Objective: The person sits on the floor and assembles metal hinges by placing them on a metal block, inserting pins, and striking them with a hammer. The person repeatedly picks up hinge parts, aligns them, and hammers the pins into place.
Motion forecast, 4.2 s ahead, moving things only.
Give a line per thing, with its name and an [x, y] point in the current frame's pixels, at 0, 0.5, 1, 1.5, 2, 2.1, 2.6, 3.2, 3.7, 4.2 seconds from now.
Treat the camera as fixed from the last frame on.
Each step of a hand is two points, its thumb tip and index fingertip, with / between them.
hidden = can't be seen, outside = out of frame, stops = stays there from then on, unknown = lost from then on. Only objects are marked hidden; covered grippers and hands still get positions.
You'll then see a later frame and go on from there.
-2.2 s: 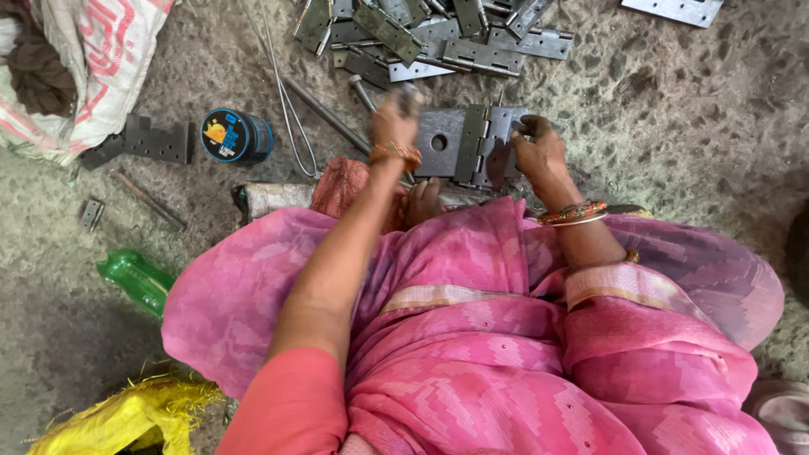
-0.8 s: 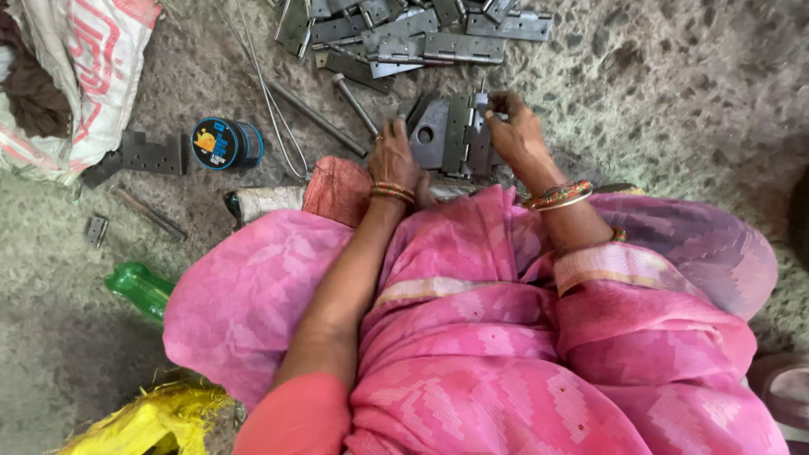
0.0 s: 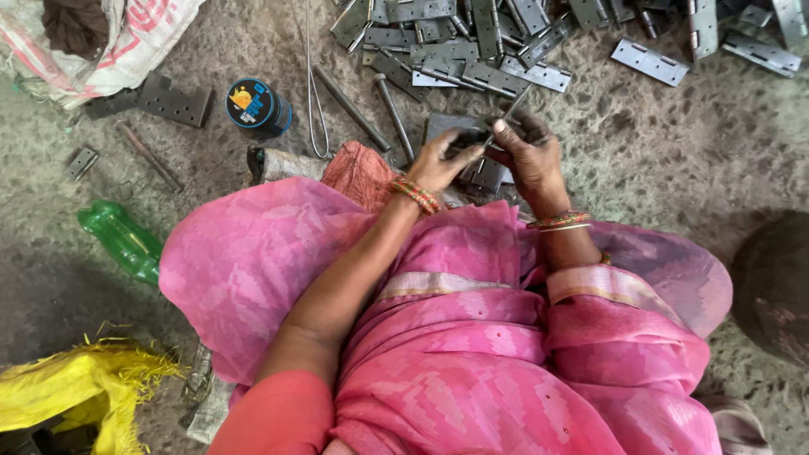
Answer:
stack of steel hinges: [484, 174] [484, 174] [494, 145] [502, 141] [538, 133] [534, 128] [506, 142] stops
steel striking rod: [351, 107] [351, 107] [351, 107] [351, 107] [351, 107] [351, 107] [351, 107] [344, 91] [377, 139] [329, 35]
steel hinge: [503, 120] [479, 135] hidden hidden hidden hidden hidden hidden hidden hidden
left hand: [477, 149]/[479, 137] [456, 141]/[462, 136] [479, 178]/[479, 156] [478, 178]/[475, 147] [506, 174]/[499, 136] [516, 162]/[504, 134] [475, 160]/[486, 118] [380, 129]/[354, 125] [383, 136]/[388, 141] [428, 145]/[416, 110]
right hand: [502, 126]/[501, 108] [502, 127]/[496, 124] [530, 147]/[533, 144] [511, 146]/[524, 148] [524, 142]/[544, 141] [520, 136]/[543, 131] [483, 154]/[498, 122] [485, 146]/[493, 133] [492, 145]/[500, 131] [492, 148]/[498, 133]

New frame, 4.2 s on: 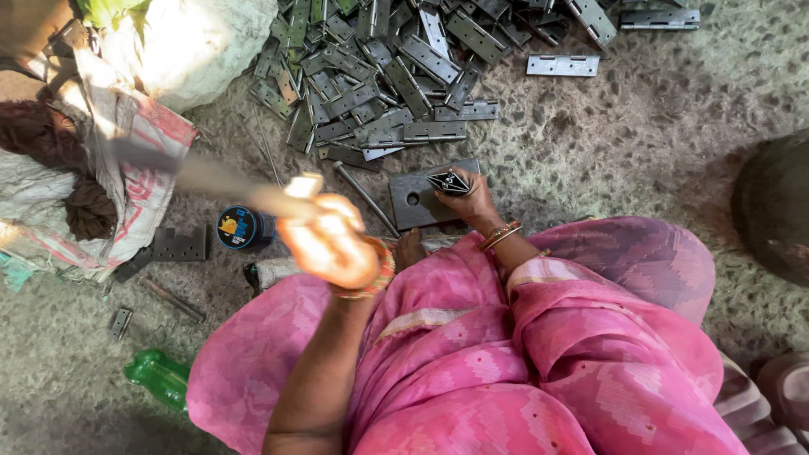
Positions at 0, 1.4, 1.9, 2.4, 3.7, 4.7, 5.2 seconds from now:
stack of steel hinges: [450, 183] [455, 188] [444, 190] [434, 189] [436, 194] [446, 186] [441, 197]
steel striking rod: [215, 177] [441, 189] [374, 145] [287, 36] [194, 120] [464, 175] [418, 180]
left hand: [335, 217]/[320, 197] [422, 220]/[414, 202] [388, 211]/[380, 196] [370, 193]/[367, 189] [348, 207]/[351, 191] [438, 218]/[429, 207] [409, 214]/[404, 215]

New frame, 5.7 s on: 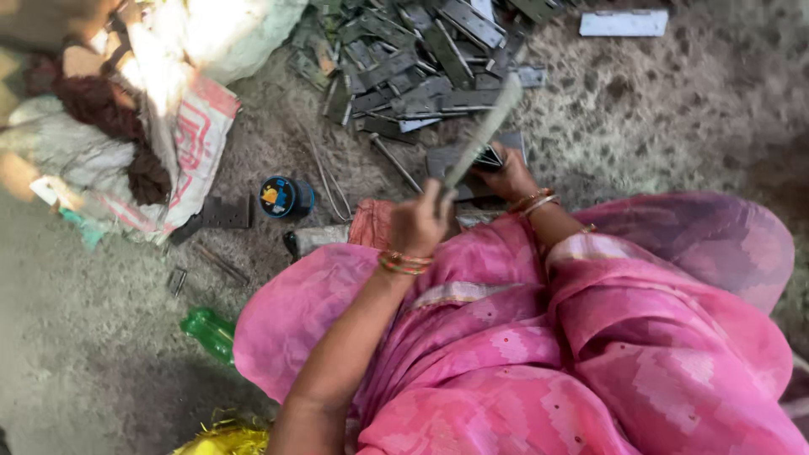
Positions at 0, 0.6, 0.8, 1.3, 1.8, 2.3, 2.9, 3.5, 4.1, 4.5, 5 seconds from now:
stack of steel hinges: [488, 157] [520, 192] [521, 185] [514, 192] [532, 155] outside hidden hidden hidden hidden hidden
steel striking rod: [478, 142] [486, 190] [486, 196] [367, 197] [366, 163] stops
steel hinge: [468, 100] [468, 100] [468, 100] [468, 100] [468, 100] [468, 100] [468, 100] [463, 102] [473, 121] [449, 44] [463, 149]
left hand: [447, 189]/[436, 193] [487, 216]/[470, 214] [485, 217]/[477, 226] [410, 205]/[401, 207] [408, 185]/[407, 183] [416, 189]/[419, 189] [420, 196]/[415, 191] [454, 133]/[454, 119] [466, 131]/[474, 121] [441, 93]/[435, 72] [449, 184]/[451, 157]
right hand: [475, 173]/[478, 158] [498, 189]/[495, 176] [494, 189]/[495, 182] [507, 201]/[519, 190] [533, 142]/[533, 141] outside [627, 86]/[627, 76] [509, 147]/[511, 138] [504, 146]/[508, 136] [514, 145]/[519, 134] [499, 159]/[508, 155]

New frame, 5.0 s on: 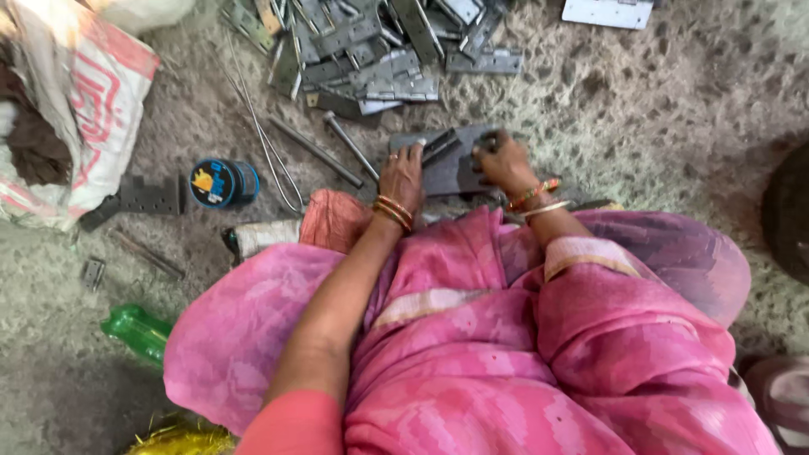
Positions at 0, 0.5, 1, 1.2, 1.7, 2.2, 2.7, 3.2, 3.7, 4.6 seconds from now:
steel hinge: [437, 147] [446, 142] [447, 154] [444, 154] [466, 160] stops
steel hinge: [402, 88] [402, 88] [402, 88] [402, 88] [397, 96] [411, 99] [385, 51] [422, 133] [481, 117] [461, 139]
left hand: [414, 174]/[418, 142] [440, 149]/[432, 143] [437, 153]/[441, 151] [440, 156]/[444, 152] [410, 108]/[406, 88] [398, 107]/[404, 94] [375, 102]/[354, 74] [393, 158]/[383, 132] [442, 142]/[445, 132] [446, 164]/[440, 141]
right hand: [474, 146]/[483, 138] [456, 146]/[454, 142] [464, 150]/[458, 142] [470, 149]/[472, 131] [482, 152]/[484, 136] [478, 143]/[482, 126] [471, 141]/[473, 122] [460, 135]/[464, 118] [450, 127]/[459, 115] [472, 147]/[485, 131]

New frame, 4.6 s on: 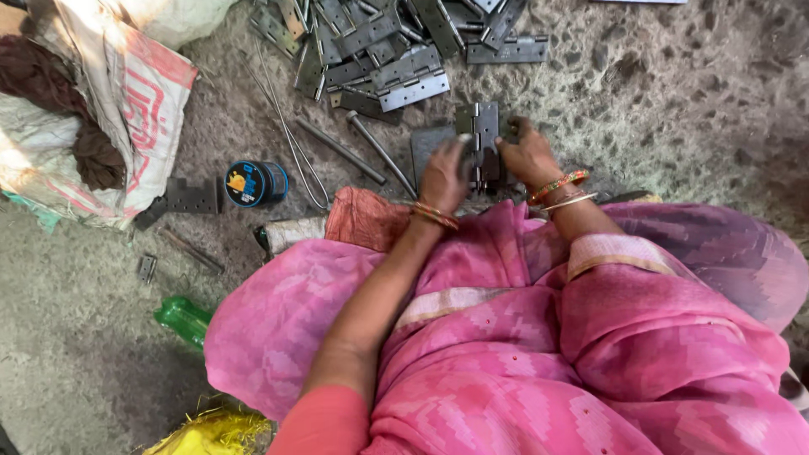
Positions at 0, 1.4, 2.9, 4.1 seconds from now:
steel hinge: [478, 139] [486, 123] [486, 123] hidden
steel hinge: [410, 81] [401, 57] [503, 109] [471, 150]
left hand: [472, 161]/[465, 138] [394, 84]/[381, 67] [486, 143]/[477, 133] [399, 128]/[403, 108]
right hand: [500, 143]/[515, 125] [500, 136]/[507, 119] [508, 108]/[509, 105] [495, 140]/[502, 118]

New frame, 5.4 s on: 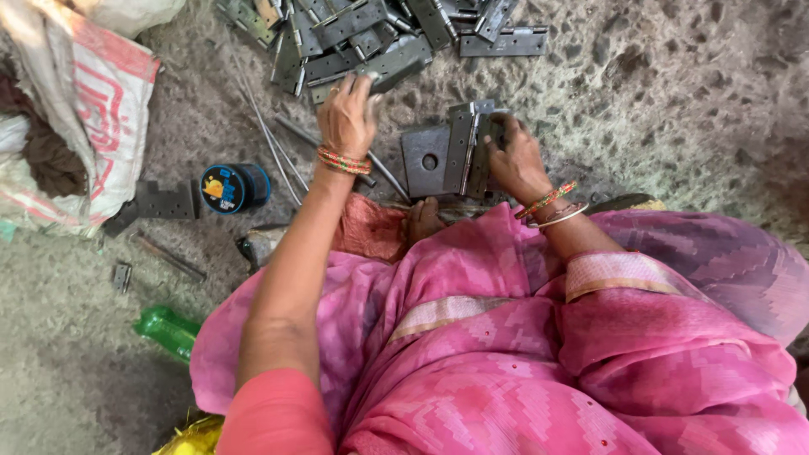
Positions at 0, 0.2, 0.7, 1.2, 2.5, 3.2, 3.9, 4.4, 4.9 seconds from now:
steel hinge: [471, 152] [471, 152] [471, 152] [471, 152] [471, 152] [471, 152] [487, 146] [499, 150] [459, 137]
dark steel hinge: [348, 88] [360, 64] [408, 133] [334, 92] [440, 216] [403, 157] hidden hidden hidden
left hand: [369, 99]/[367, 81] [350, 99]/[334, 85] [411, 179]/[399, 155] [370, 127]/[349, 120] [445, 218]/[437, 208] [408, 163]/[402, 151] [462, 170]/[462, 157] [479, 165]/[462, 139] [447, 153]/[429, 119]
right hand: [488, 139]/[496, 118] [488, 137]/[495, 115] [485, 132]/[493, 111] [502, 122]/[505, 101] [466, 217]/[462, 199] [550, 113]/[552, 102] [511, 116]/[514, 130] [494, 133]/[519, 129] [450, 155]/[467, 124]

